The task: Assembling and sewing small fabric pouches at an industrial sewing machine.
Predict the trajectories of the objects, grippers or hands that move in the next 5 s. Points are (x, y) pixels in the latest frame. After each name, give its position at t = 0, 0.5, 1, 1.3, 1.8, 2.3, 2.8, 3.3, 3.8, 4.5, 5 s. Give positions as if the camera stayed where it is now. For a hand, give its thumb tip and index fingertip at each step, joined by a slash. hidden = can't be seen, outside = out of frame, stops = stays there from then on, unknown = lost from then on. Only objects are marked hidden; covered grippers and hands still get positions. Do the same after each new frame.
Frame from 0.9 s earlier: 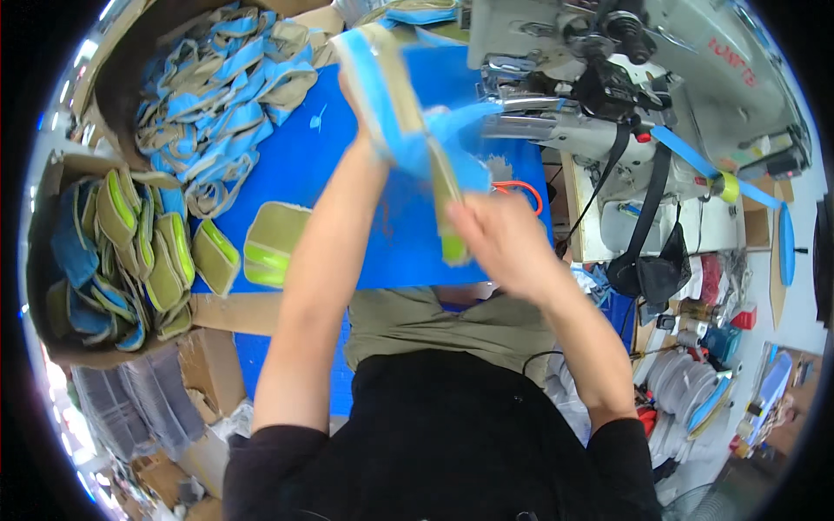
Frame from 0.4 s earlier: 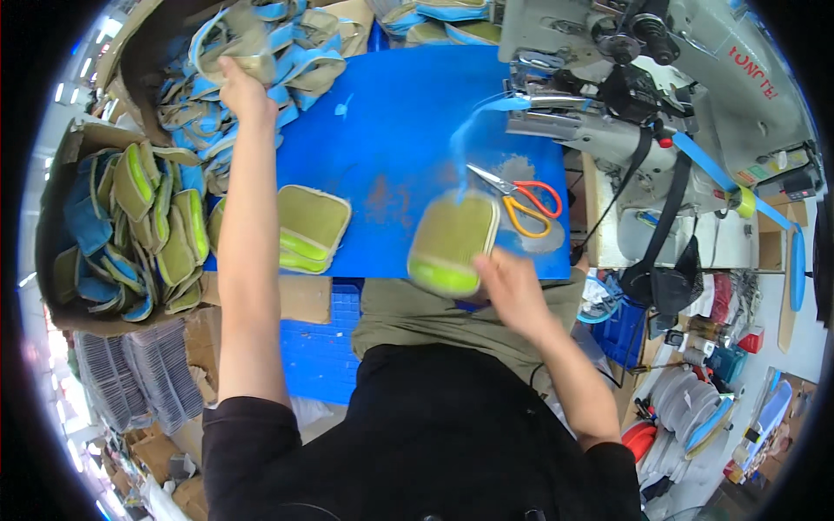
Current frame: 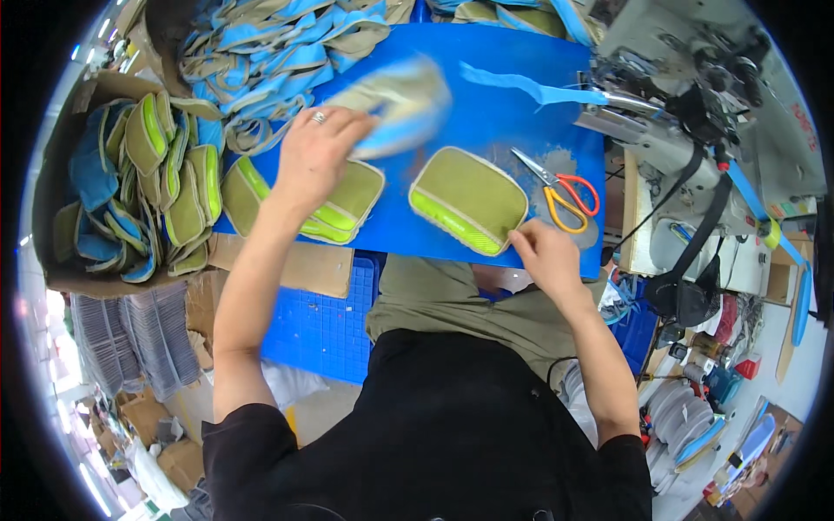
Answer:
blue and khaki zippered fabric loop: (391, 107) (431, 176) (472, 238) (458, 214) (474, 214) (455, 226) (456, 214) (448, 227) (460, 218) (451, 200) (463, 197)
olive mesh pouch panel with lime stripe: (468, 199) (504, 205) stops
left hand: (347, 141)/(369, 119) (400, 121)/(413, 83) (474, 208)/(516, 188) (419, 138)/(420, 114) (371, 119)/(408, 103) (358, 121)/(395, 100) (402, 167)/(449, 167) (361, 169)/(386, 165) (374, 133)/(396, 128) (386, 124)/(384, 111) (430, 199)/(467, 193)
right hand: (516, 235)/(525, 237) (462, 193)/(456, 193) (488, 287)/(477, 226) (489, 289)/(494, 280) (570, 295)/(561, 272) (546, 322)/(564, 310) (520, 281)/(532, 280) (507, 292)/(520, 290) (521, 301)/(531, 301) (510, 283)/(521, 285) (486, 247)/(493, 251)

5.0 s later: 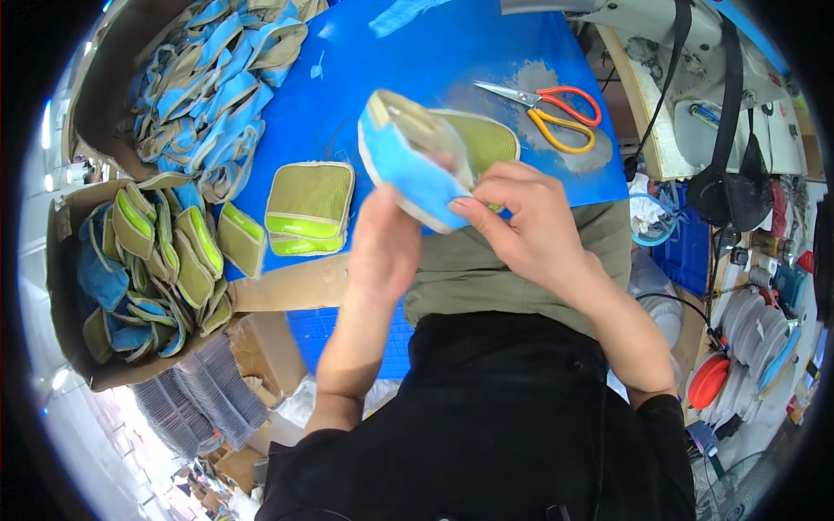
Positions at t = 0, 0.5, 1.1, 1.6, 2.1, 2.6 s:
blue and khaki zippered fabric loop: (414, 159) (380, 182) (378, 184) (374, 189) (371, 191) (376, 218)
left hand: (372, 177)/(425, 152) (346, 163)/(354, 142) (322, 169)/(334, 144) (325, 174)/(332, 150) (328, 181)/(321, 152) (284, 203)/(304, 178)
right hand: (463, 207)/(478, 209) (427, 219)/(441, 200) (572, 127)/(574, 114) (418, 212)/(418, 201) (422, 208)/(420, 198) (440, 260)/(442, 250)

